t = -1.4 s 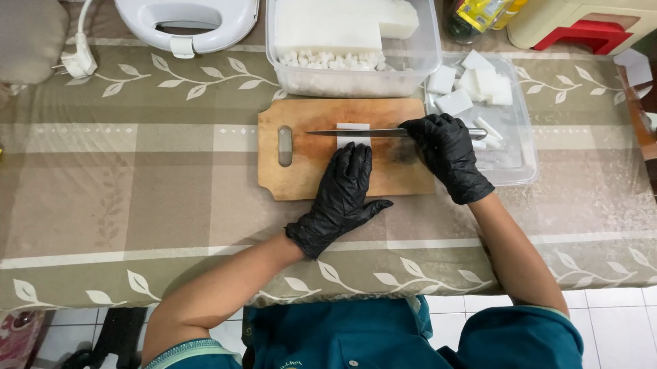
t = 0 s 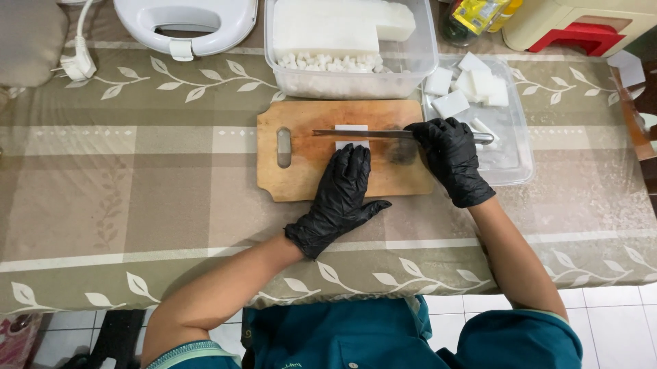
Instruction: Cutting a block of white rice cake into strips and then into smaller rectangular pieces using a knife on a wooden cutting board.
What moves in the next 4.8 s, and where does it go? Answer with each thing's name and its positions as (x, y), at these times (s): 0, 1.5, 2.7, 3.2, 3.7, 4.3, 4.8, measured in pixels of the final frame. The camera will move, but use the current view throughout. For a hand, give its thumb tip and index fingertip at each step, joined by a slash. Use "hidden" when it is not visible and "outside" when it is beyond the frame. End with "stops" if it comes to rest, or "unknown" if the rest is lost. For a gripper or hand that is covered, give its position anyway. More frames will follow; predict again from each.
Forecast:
steel kitchen knife: (402, 134) (402, 142) (371, 164) stops
left hand: (387, 206)/(373, 155) (389, 205)/(373, 153) (327, 140)/(327, 117) (331, 146)/(331, 122) (332, 146)/(330, 122) (340, 155)/(334, 131) (341, 153)/(335, 130)
right hand: (419, 138)/(410, 130) (420, 145)/(411, 137) (377, 169)/(373, 159) (370, 170)/(374, 159) (384, 151)/(375, 131) (351, 141)/(353, 120) (348, 139)/(350, 122)

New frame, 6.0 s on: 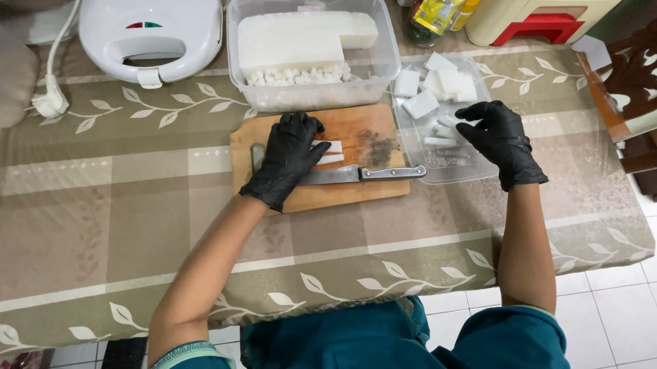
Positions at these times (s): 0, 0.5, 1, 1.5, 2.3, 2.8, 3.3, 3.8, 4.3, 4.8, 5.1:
white rice cake strip: (326, 144) (326, 144) (319, 138) (289, 146) (292, 148) (305, 145) (409, 131) (435, 133) hidden hidden hidden
white rice cake strip: (327, 150) (327, 150) (327, 150) (324, 150) (330, 154) (416, 125) (449, 134) hidden hidden hidden hidden
left hand: (326, 146)/(319, 130) (328, 151)/(321, 136) (324, 139)/(317, 132) (288, 148)/(281, 139) (291, 150)/(278, 141) (303, 147)/(294, 140) (409, 134)/(403, 124) (430, 137)/(427, 125) (334, 156)/(330, 141) (319, 166)/(314, 156) (323, 165)/(322, 153)
right hand: (459, 128)/(462, 114) (439, 130)/(443, 116) (374, 142)/(370, 127) (328, 166)/(323, 142) (332, 162)/(330, 146) (417, 134)/(422, 120) (468, 138)/(475, 127) (468, 137)/(474, 128) (484, 124)/(488, 114) (488, 125)/(481, 119) (487, 123)/(480, 116)

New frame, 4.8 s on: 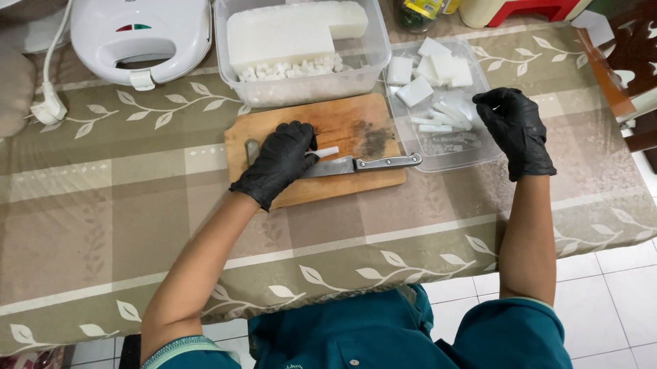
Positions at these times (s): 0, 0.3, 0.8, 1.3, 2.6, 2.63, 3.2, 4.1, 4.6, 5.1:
thick white rice cake strip: (322, 153) (324, 152) (419, 116) (441, 117) hidden hidden hidden hidden hidden hidden
square white rice cake slab: (443, 68) (443, 68) (443, 68) (443, 68) (443, 53) (442, 53) (421, 67) (321, 127) (316, 144) (310, 143)
left hand: (315, 158)/(309, 147) (318, 156)/(317, 145) (424, 117)/(422, 101) (439, 118)/(437, 110) (433, 69)/(432, 58) (433, 68)/(432, 57) (416, 56)/(422, 64) (323, 114)/(317, 104) (313, 134)/(312, 125) (291, 136)/(284, 115)
right hand: (483, 107)/(476, 101) (482, 105)/(475, 98) (484, 99)/(484, 92) (472, 102)/(473, 96) (439, 62)/(444, 53) (439, 62)/(446, 51) (417, 71)/(423, 58) (320, 125)/(320, 107) (318, 138)/(313, 122) (337, 161)/(332, 146)

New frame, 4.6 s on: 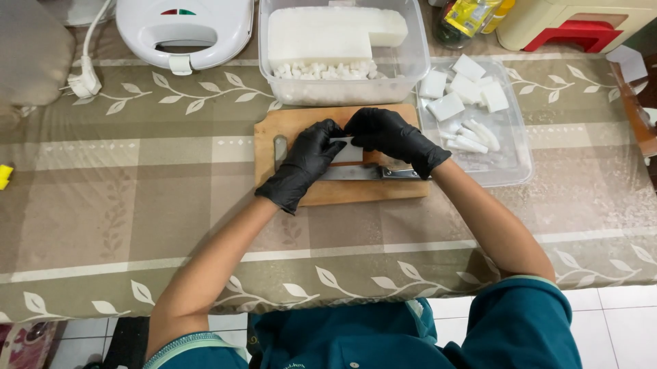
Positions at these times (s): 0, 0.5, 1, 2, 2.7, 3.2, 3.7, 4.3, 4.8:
steel kitchen knife: (363, 172) (363, 172) (362, 169) (386, 133) (385, 133) (384, 134) (373, 134) (395, 136) (390, 139)
left hand: (344, 140)/(343, 131) (322, 140)/(319, 118) (327, 147)/(331, 133) (365, 188)/(361, 153) stops
right hand: (350, 144)/(347, 128) (368, 170)/(365, 155) (378, 179)/(375, 166) (393, 138)/(388, 127) (396, 140)/(390, 127) (399, 142)/(389, 127) (384, 143)/(376, 129) (407, 141)/(398, 132) (405, 145)/(395, 134)

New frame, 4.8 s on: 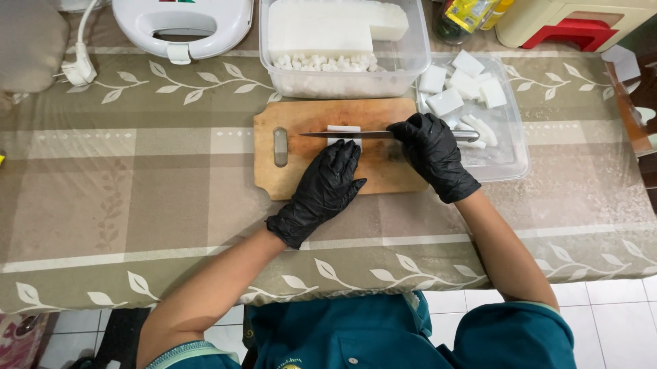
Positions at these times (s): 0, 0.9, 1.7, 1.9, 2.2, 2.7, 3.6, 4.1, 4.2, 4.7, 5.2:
steel kitchen knife: (389, 134) (376, 136) (392, 139) (390, 140) (387, 141) (374, 143) (392, 140) (377, 157) (374, 158) (380, 148) (385, 145)
left hand: (363, 182)/(362, 151) (364, 183)/(363, 151) (366, 182)/(363, 154) (365, 183)/(362, 154) (365, 183)/(362, 155) (367, 183)/(363, 152) (360, 175)/(364, 148) (314, 136)/(317, 114) (314, 138)/(316, 115) (318, 140)/(319, 116) (316, 141)/(320, 120)
right hand: (404, 140)/(394, 129) (386, 146)/(380, 131) (408, 148)/(393, 134) (408, 147)/(392, 136) (402, 146)/(390, 138) (385, 142)/(376, 133) (404, 144)/(395, 136) (386, 154)/(377, 151) (382, 156)/(372, 150) (393, 151)/(384, 143) (402, 149)/(391, 141)

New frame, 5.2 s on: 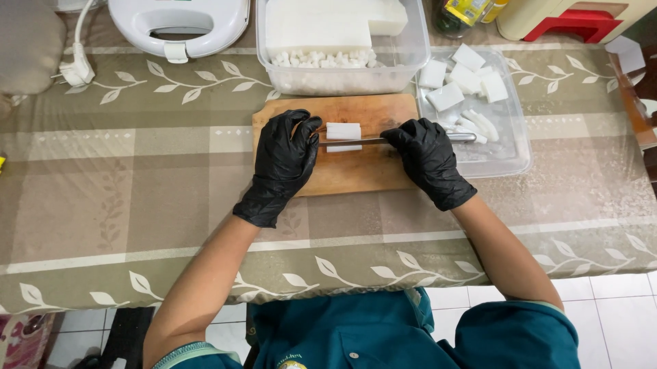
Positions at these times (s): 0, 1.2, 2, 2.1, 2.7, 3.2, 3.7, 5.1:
steel kitchen knife: (385, 140) (383, 141) (378, 141) (386, 139) (375, 153) (363, 161) (361, 163) (366, 165)
left hand: (315, 137)/(319, 116) (316, 139)/(318, 119) (316, 138)/(317, 119) (316, 137)/(316, 116) (320, 123)/(326, 104) (347, 157)/(345, 114) (353, 160)/(344, 127) (354, 151)/(347, 133)
right hand: (402, 145)/(390, 136) (395, 144)/(387, 135) (393, 143)/(383, 138) (398, 141)/(389, 137) (392, 154)/(383, 150) (369, 167)/(367, 156) (366, 168)/(378, 158) (377, 135)/(376, 125)

